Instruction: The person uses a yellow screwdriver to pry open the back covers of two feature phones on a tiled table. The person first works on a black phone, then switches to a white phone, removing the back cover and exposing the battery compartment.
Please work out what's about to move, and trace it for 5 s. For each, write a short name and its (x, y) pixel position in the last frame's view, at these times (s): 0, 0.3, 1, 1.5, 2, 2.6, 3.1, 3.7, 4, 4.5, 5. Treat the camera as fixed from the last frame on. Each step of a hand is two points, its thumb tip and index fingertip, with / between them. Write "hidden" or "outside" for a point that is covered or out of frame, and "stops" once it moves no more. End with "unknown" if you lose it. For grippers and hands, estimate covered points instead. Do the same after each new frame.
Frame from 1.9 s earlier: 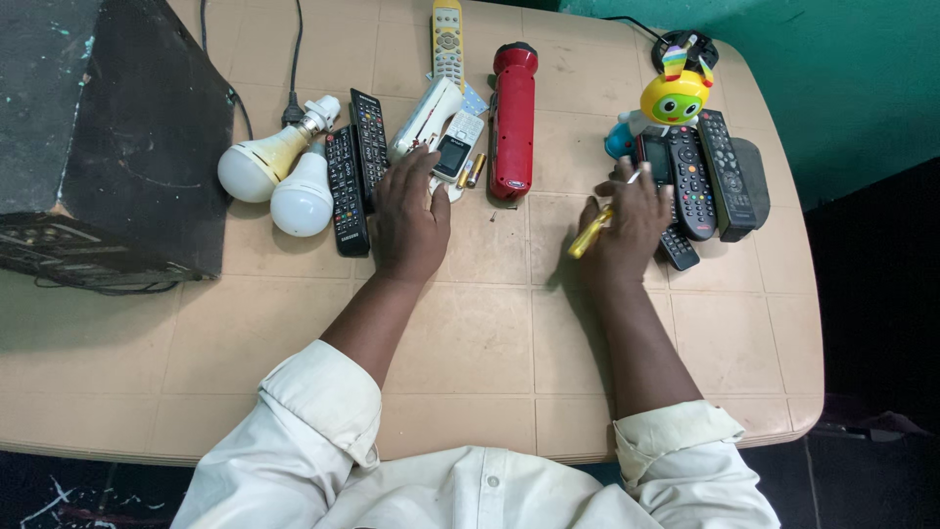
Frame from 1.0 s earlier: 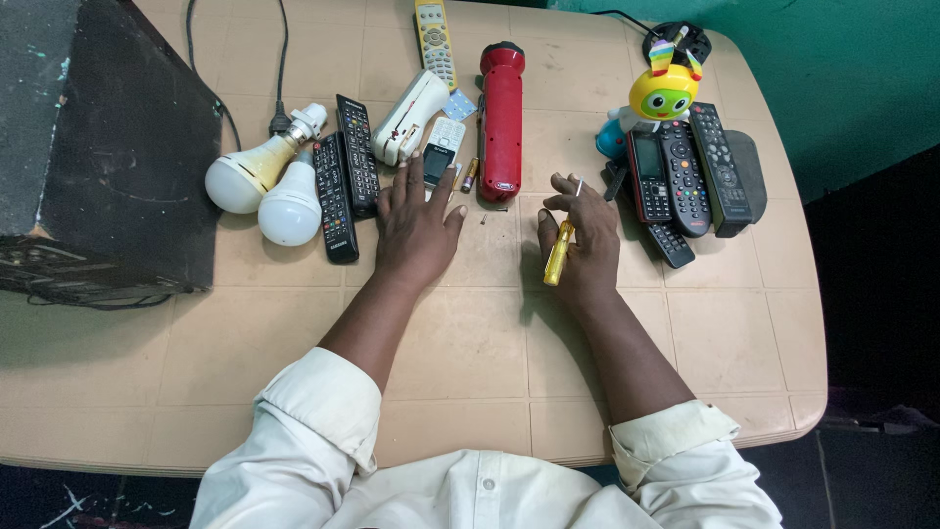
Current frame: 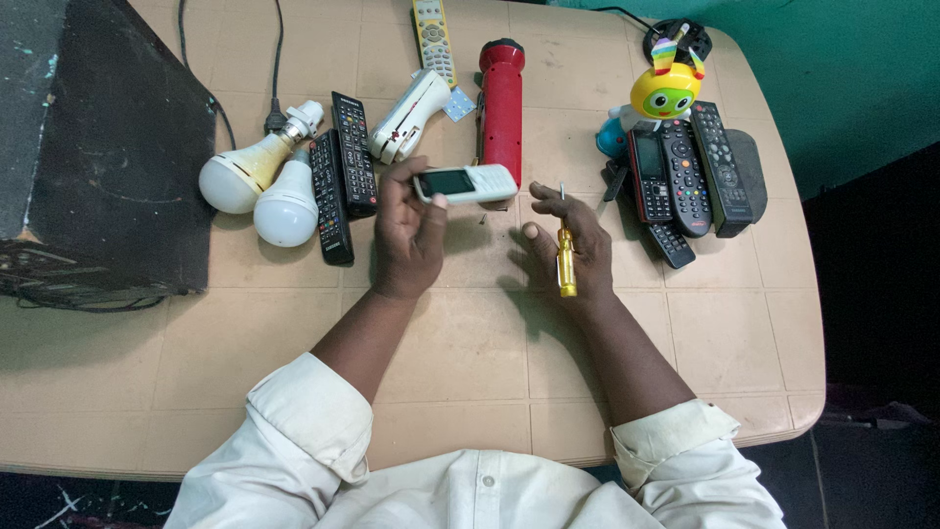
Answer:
white feature phone: (466, 184) (491, 200) (509, 216) (512, 216) (511, 216) (500, 218) (505, 218) stops
yellow screwdriver: (566, 248) (579, 239) (563, 241) (564, 238) (563, 238) (544, 243) (546, 242) (547, 237) (548, 235) (545, 241) (547, 244)
left hand: (440, 197)/(422, 160) (462, 212)/(448, 161) (497, 237)/(484, 183) (496, 251)/(487, 186) (496, 252)/(484, 186) (497, 251)/(485, 219) (502, 253)/(494, 216) (495, 254)/(493, 216) (499, 262)/(491, 214) (494, 256)/(495, 215) (502, 265)/(499, 219)
right hand: (526, 228)/(538, 205) (534, 223)/(538, 207) (524, 241)/(505, 223) (528, 242)/(509, 221) (526, 242)/(508, 226) (509, 247)/(501, 235) (511, 249)/(501, 232) (517, 245)/(503, 227) (518, 245)/(502, 226) (515, 244)/(500, 230) (512, 252)/(504, 233)

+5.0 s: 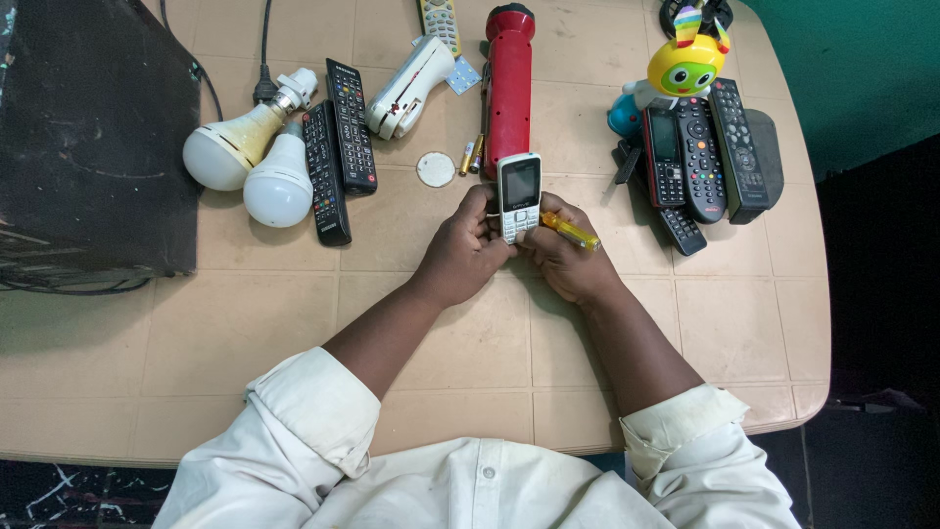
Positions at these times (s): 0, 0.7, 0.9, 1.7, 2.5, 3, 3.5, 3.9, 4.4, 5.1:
white feature phone: (520, 197) (513, 196) (513, 197) (492, 203) (481, 212) (496, 221) (494, 219) (494, 221) (498, 234) (509, 245)
yellow screwdriver: (560, 226) (555, 227) (559, 222) (540, 245) (587, 245) (565, 253) (566, 253) (574, 252) (576, 242) (573, 216)
left hand: (511, 247)/(509, 199) (509, 239)/(508, 193) (510, 244)/(506, 194) (511, 212)/(491, 190) (488, 207)/(489, 178) (499, 234)/(508, 185) (499, 233)/(510, 182) (505, 245)/(509, 186) (506, 259)/(533, 225) (515, 277)/(535, 232)
right hand: (522, 234)/(514, 214) (521, 241)/(508, 213) (529, 231)/(511, 208) (509, 236)/(500, 212) (549, 218)/(525, 207) (525, 234)/(524, 222) (525, 236)/(520, 224) (533, 240)/(526, 229) (529, 237)/(524, 228) (530, 233)/(532, 233)

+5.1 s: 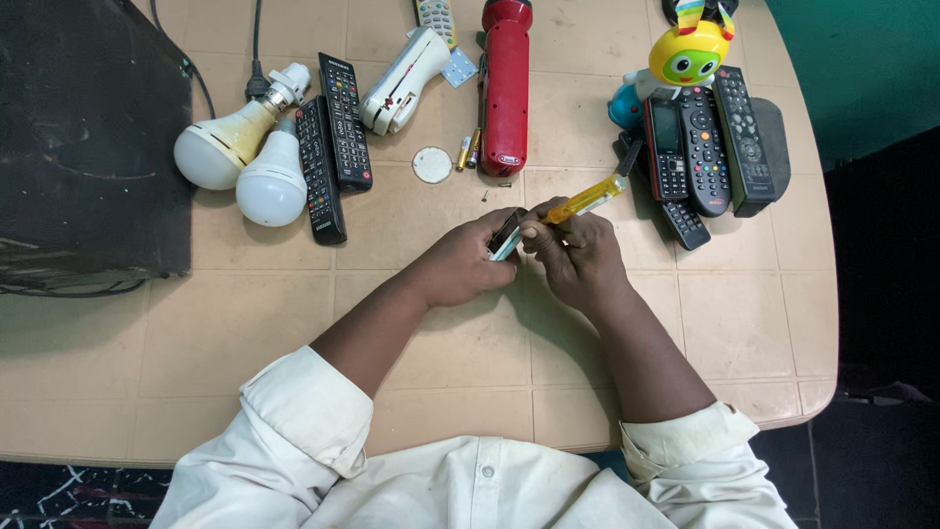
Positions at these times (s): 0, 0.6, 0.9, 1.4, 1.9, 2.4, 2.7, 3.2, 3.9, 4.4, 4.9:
white feature phone: (505, 240) (483, 222) (463, 205) (455, 204) (448, 205) (455, 205) (465, 199) stops
yellow screwdriver: (570, 209) (585, 230) (537, 240) (544, 251) (542, 290) (531, 288) (536, 276) (560, 263) (567, 269) (569, 273) (552, 272)
left hand: (512, 272)/(532, 226) (490, 199)/(508, 191) (446, 174)/(477, 167) (418, 168)/(446, 157) (408, 171)/(446, 168) (411, 172)/(442, 175) (426, 173)/(454, 183) (438, 178)/(470, 181) (435, 182)/(452, 181) stops
right hand: (525, 227)/(528, 227) (545, 204)/(540, 194) (494, 242)/(495, 213) (505, 239)/(501, 209) (496, 264)/(507, 254) (491, 257)/(498, 243) (497, 241)/(509, 229) (527, 236)/(526, 221) (531, 241)/(524, 230) (535, 245)/(526, 232) (520, 240)/(518, 228)

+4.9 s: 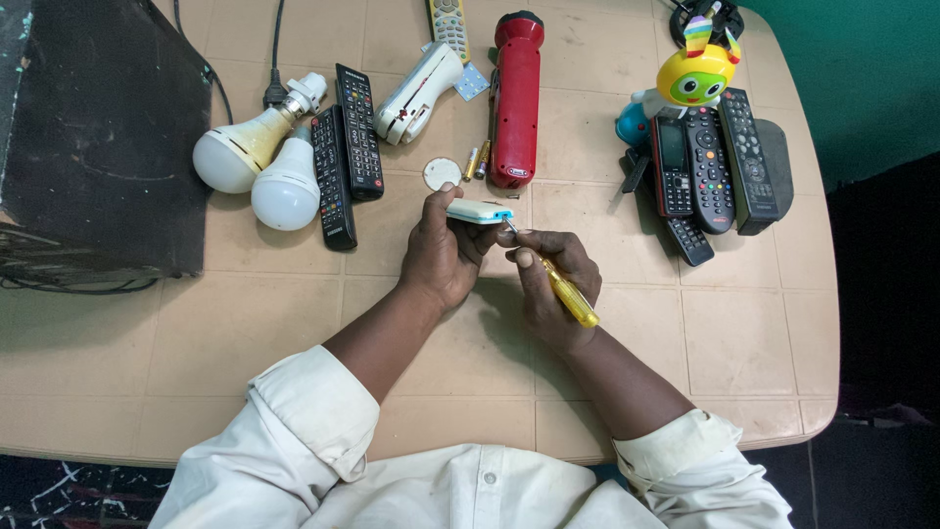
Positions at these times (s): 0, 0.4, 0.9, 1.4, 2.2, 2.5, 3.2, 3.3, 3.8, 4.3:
white feature phone: (474, 210) (472, 212) (472, 209) (473, 209) (448, 211) (449, 215) (457, 216) (457, 217) (460, 217) (464, 218)
yellow screwdriver: (558, 282) (575, 268) (565, 275) (557, 285) (524, 286) (523, 290) (514, 299) (513, 302) (540, 271) (518, 304)
left hand: (444, 186)/(463, 191) (449, 185)/(467, 191) (453, 182)/(478, 193) (453, 183)/(478, 187) (428, 186)/(471, 207) (408, 192)/(471, 217) (437, 186)/(481, 216) (436, 185)/(482, 217) (428, 181)/(487, 209) (437, 185)/(487, 214)
right hand: (528, 250)/(526, 239) (541, 240)/(533, 236) (532, 247)/(532, 238) (519, 252)/(523, 241) (485, 268)/(485, 250) (482, 271)/(485, 252) (476, 281)/(474, 258) (477, 278)/(477, 260) (504, 258)/(501, 246) (491, 285)/(483, 262)

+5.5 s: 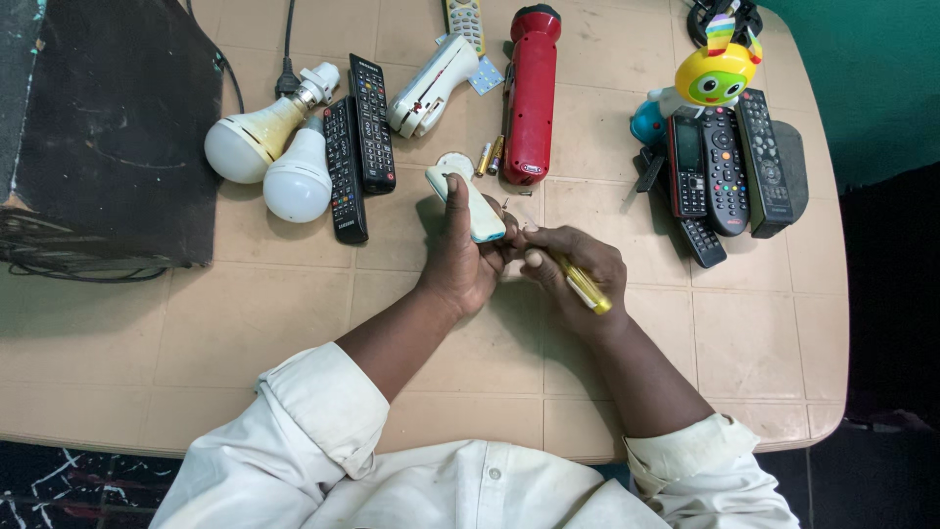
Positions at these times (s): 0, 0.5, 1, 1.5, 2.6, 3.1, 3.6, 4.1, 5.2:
white feature phone: (468, 204) (468, 177) (487, 191) (501, 205) (453, 193) stops
yellow screwdriver: (573, 273) (550, 250) (564, 248) (582, 254) (509, 260) (506, 262) (508, 263) (511, 266) (518, 267)
left hand: (445, 179)/(494, 209) (489, 181)/(501, 162) (508, 203)/(516, 176) (507, 211)/(525, 180) (414, 162)/(468, 175) (415, 163)/(468, 178) stops
right hand: (525, 254)/(525, 230) (545, 229)/(541, 192) (539, 247)/(529, 221) (548, 247)/(537, 214) (500, 270)/(489, 232) (499, 272)/(486, 235) (498, 271)/(484, 237) (495, 272)/(485, 236) (518, 271)/(496, 229)

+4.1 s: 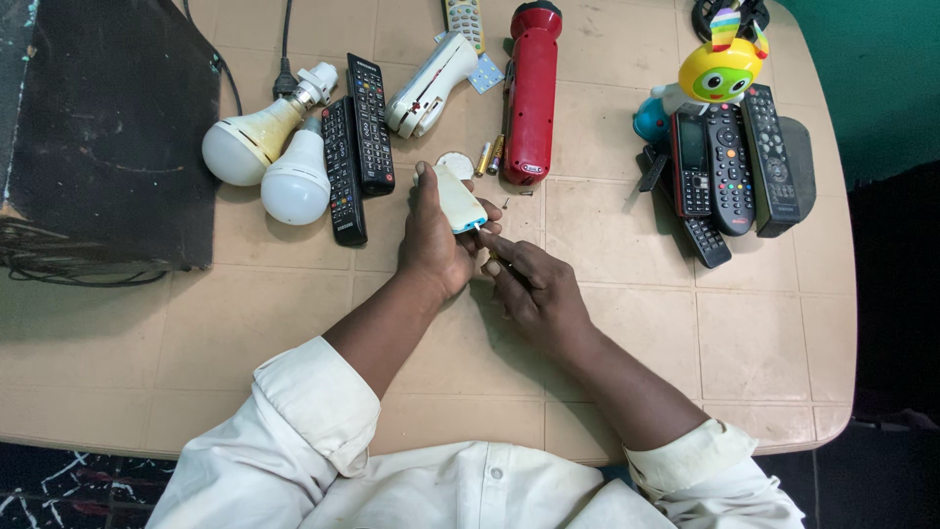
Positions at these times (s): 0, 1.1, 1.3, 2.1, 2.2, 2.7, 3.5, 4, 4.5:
white feature phone: (455, 198) (449, 199) (451, 199) (449, 199) (447, 199) (450, 195) (453, 195) (471, 210) (463, 202)
yellow screwdriver: (510, 266) (517, 267) (515, 257) (508, 258) (507, 258) (503, 258) (501, 257) (540, 247) (560, 248)
left hand: (417, 166)/(467, 182) (414, 169)/(468, 177) (415, 169)/(470, 175) (418, 168)/(472, 177) (418, 168)/(472, 177) (425, 168)/(471, 179) (417, 163)/(468, 175) (426, 176)/(485, 190) (423, 174)/(477, 190)
right hand: (493, 272)/(483, 236) (516, 271)/(494, 229) (505, 259)/(496, 229) (509, 266)/(495, 232) (519, 271)/(498, 234) (498, 254)/(485, 236) (495, 256)/(488, 233) (521, 242)/(519, 216) (572, 246)/(537, 191)

